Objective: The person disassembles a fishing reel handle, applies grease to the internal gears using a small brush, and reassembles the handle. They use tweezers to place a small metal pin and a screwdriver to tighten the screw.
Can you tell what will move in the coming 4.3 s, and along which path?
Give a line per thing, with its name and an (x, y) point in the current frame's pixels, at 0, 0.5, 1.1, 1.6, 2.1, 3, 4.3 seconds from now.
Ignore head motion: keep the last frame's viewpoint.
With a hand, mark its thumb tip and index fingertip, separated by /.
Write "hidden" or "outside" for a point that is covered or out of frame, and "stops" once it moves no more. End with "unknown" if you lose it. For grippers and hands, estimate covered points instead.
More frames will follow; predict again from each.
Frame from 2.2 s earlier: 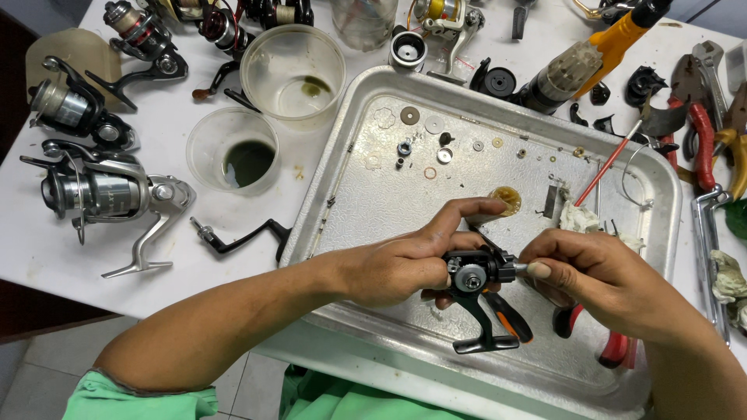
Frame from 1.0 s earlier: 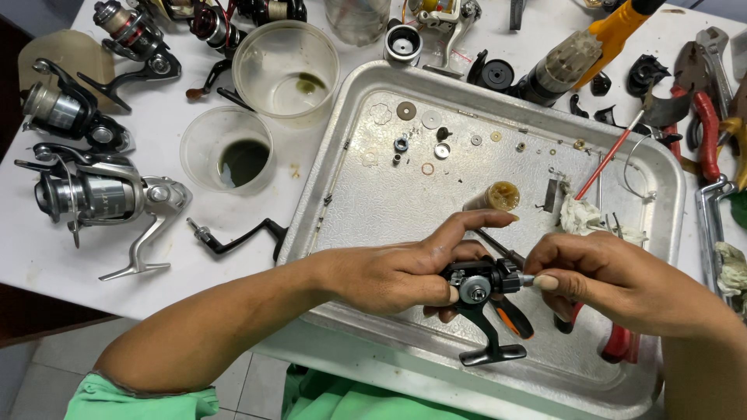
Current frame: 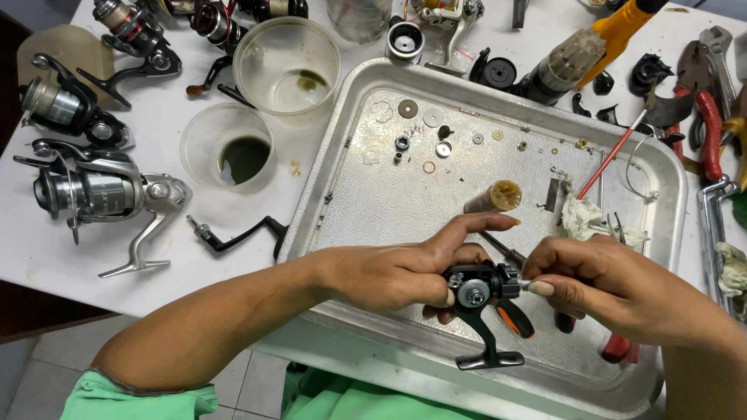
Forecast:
left hand: (446, 298)/(514, 226) (445, 292)/(519, 233) (448, 292)/(515, 244) stops

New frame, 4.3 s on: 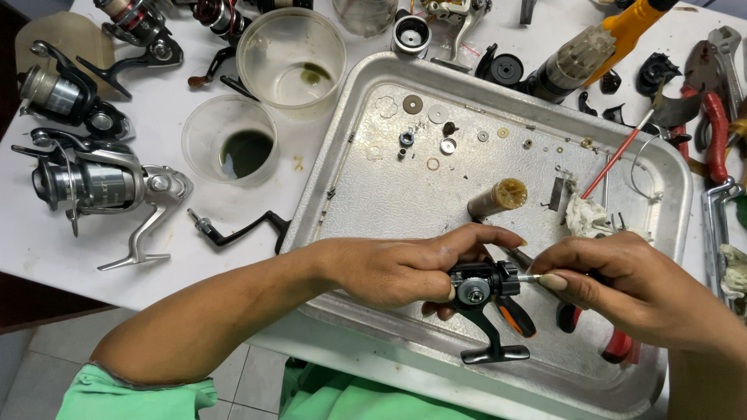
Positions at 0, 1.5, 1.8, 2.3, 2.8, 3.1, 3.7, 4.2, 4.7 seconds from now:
black fishing reel body: (473, 291) (445, 188) (445, 185) (432, 166) (430, 170) (439, 189) (389, 165) (391, 173) (395, 184)
black and orange screwdriver: (514, 315) (514, 315) (514, 315) (514, 315) (514, 315) (514, 315) (505, 308) (578, 271) (612, 191)
crumpled white rag: (589, 218) (590, 226) (587, 232) stops
left hand: (450, 289)/(521, 241) (431, 149)/(479, 132) (425, 145)/(479, 125) (408, 123)/(456, 113) (393, 121)/(435, 120) (412, 128)/(461, 121) (353, 115)/(408, 101) (359, 126)/(409, 106) (378, 152)/(416, 127)
right hand: (549, 280)/(530, 280) (601, 231)/(624, 235) (604, 237)/(623, 241) (610, 208)/(615, 188) (534, 129)/(544, 174) (525, 119)/(534, 152) (507, 311)/(525, 295) (570, 299)/(578, 248) (592, 199)/(609, 173)

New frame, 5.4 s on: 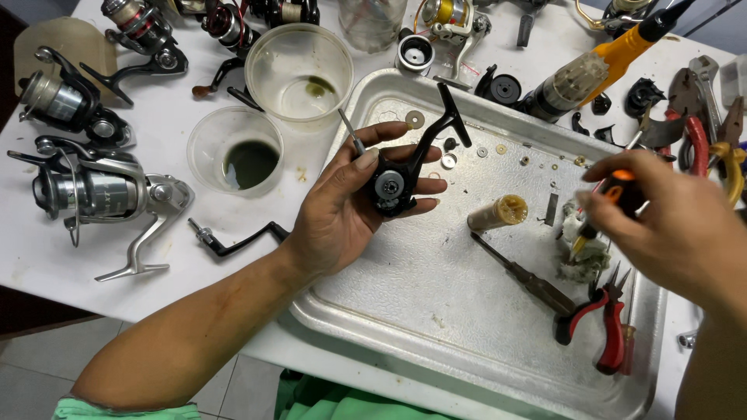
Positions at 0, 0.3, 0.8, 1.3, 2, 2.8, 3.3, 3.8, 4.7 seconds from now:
black fishing reel body: (390, 184) (394, 187) (401, 184) (390, 181) (383, 179) (381, 178) (393, 181) (418, 197) (409, 194)
black and orange screwdriver: (607, 205) (555, 223) (531, 226) stops
metal tweezers: hidden hidden (612, 266) (656, 244) (501, 174) (477, 169) (536, 136) (477, 224) (460, 225)
tiny metal pin: hidden hidden hidden hidden hidden hidden (501, 149) (438, 217) (419, 216)
left hand: (371, 157)/(404, 128) (377, 160)/(408, 133) (377, 151)/(412, 131) (364, 149)/(401, 127) (358, 148)/(395, 124) (352, 144)/(394, 123) (368, 159)/(405, 126) (391, 232)/(425, 145) (380, 231)/(416, 144)
right hand: (577, 202)/(592, 182) (526, 229)/(538, 203) (612, 250)/(624, 258) (661, 241)/(669, 235) (498, 183)/(493, 179) (476, 179)/(475, 179) (534, 147)/(529, 136) (466, 234)/(469, 219) (444, 229)/(448, 217)

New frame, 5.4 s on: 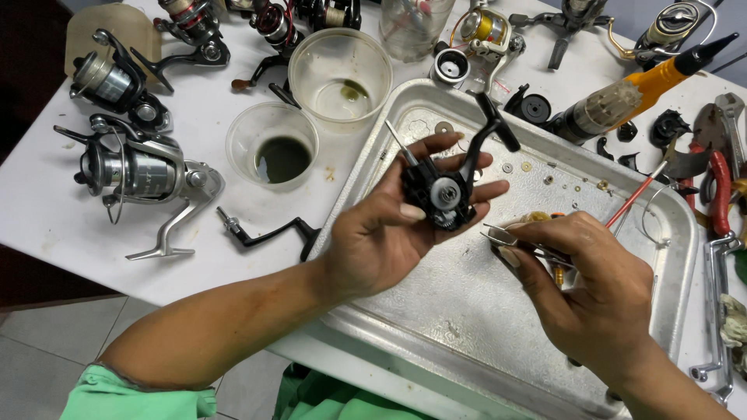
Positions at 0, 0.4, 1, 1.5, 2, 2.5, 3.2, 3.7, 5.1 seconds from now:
black fishing reel body: (445, 194) (377, 120) (384, 127) (411, 158) (453, 205) (451, 203) (449, 205) (449, 203) (453, 208)
metal tweezers: (519, 244) (426, 247) (385, 243) (462, 238) (493, 233) (493, 238) (491, 241) (493, 240) (499, 246)
tiny metal pin: (400, 240) (373, 245) (374, 244) (428, 234) (457, 222) hidden hidden hidden hidden
left hand: (415, 224)/(455, 144) (344, 140)/(379, 62) (355, 149)/(385, 74) (385, 179)/(416, 108) (436, 222)/(464, 158) (456, 221)/(463, 160) (458, 223)/(460, 162) (459, 219)/(461, 157) (460, 225)/(470, 161)
right hand: (504, 252)/(517, 232) (423, 252)/(419, 241) (392, 245)/(396, 244) (453, 247)/(455, 237) (480, 238)/(486, 228) (472, 239)/(477, 229) (476, 245)/(479, 228) (478, 245)/(482, 230) (476, 247)/(482, 234)

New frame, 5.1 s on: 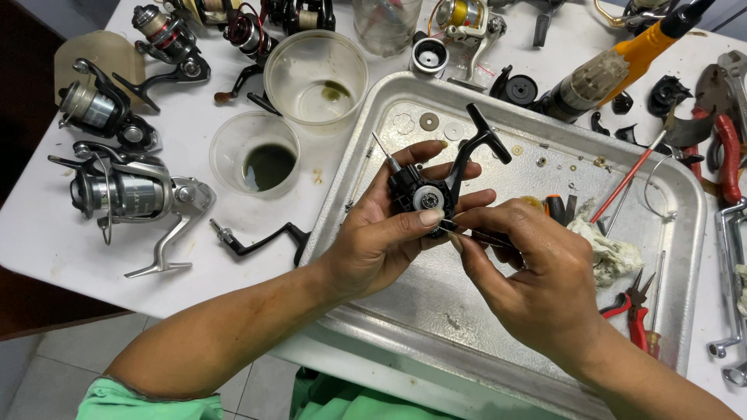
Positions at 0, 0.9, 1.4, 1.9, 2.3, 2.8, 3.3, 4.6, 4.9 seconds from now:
black fishing reel body: (428, 199) (427, 201) (429, 203) (431, 204) (431, 204) (435, 208) (434, 209) (434, 213) (439, 220)
metal tweezers: (479, 234) (481, 236) (479, 237) (478, 238) (476, 236) (471, 235) (471, 235) (520, 246) (514, 321)
left hand: (435, 216)/(443, 150) (436, 218)/(440, 147) (439, 221)/(443, 147) (437, 218)/(444, 146) (434, 214)/(445, 146) (422, 201)/(447, 149) (425, 233)/(449, 149) (428, 248)/(451, 151) (437, 248)/(458, 155)
right hand: (456, 237)/(460, 223) (469, 239)/(474, 229) (458, 239)/(462, 229) (461, 239)/(465, 228) (462, 240)/(467, 231) (460, 240)/(462, 227) (459, 242)/(462, 231) (512, 261)/(520, 239) (505, 330)/(502, 317)

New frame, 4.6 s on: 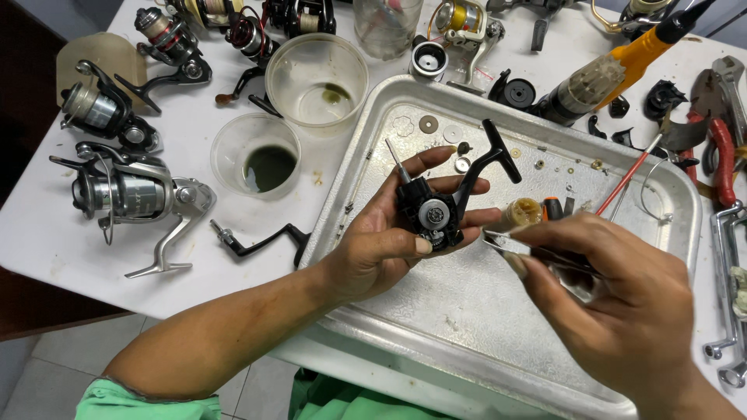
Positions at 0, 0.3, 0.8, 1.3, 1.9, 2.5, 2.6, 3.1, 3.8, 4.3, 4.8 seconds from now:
black fishing reel body: (434, 215) (439, 221) (452, 230) (464, 248) (449, 230) (451, 229) (451, 233) (464, 255) (460, 258) stops
metal tweezers: (519, 247) (512, 322) (505, 321) (505, 321) (505, 321) (505, 321) (504, 323) (534, 283) (500, 265) (497, 268) (494, 266)
left hand: (428, 250)/(451, 154) (437, 250)/(458, 158) (458, 254)/(474, 169) (471, 269)/(488, 184) (462, 251)/(472, 168) (460, 252)/(470, 170) (464, 253)/(475, 170) (462, 275)/(486, 183) (466, 280)/(485, 186) (467, 290)/(488, 189) (464, 287)/(486, 186)
right hand: (511, 263)/(519, 241) (504, 331)/(500, 319) (508, 335)/(511, 305) (582, 282)/(593, 259) (600, 231)/(613, 210) (508, 335)/(505, 312) (497, 329)/(506, 324) (529, 303)/(536, 274) (506, 272)/(499, 258) (520, 267)/(503, 259) (505, 278)/(501, 259)

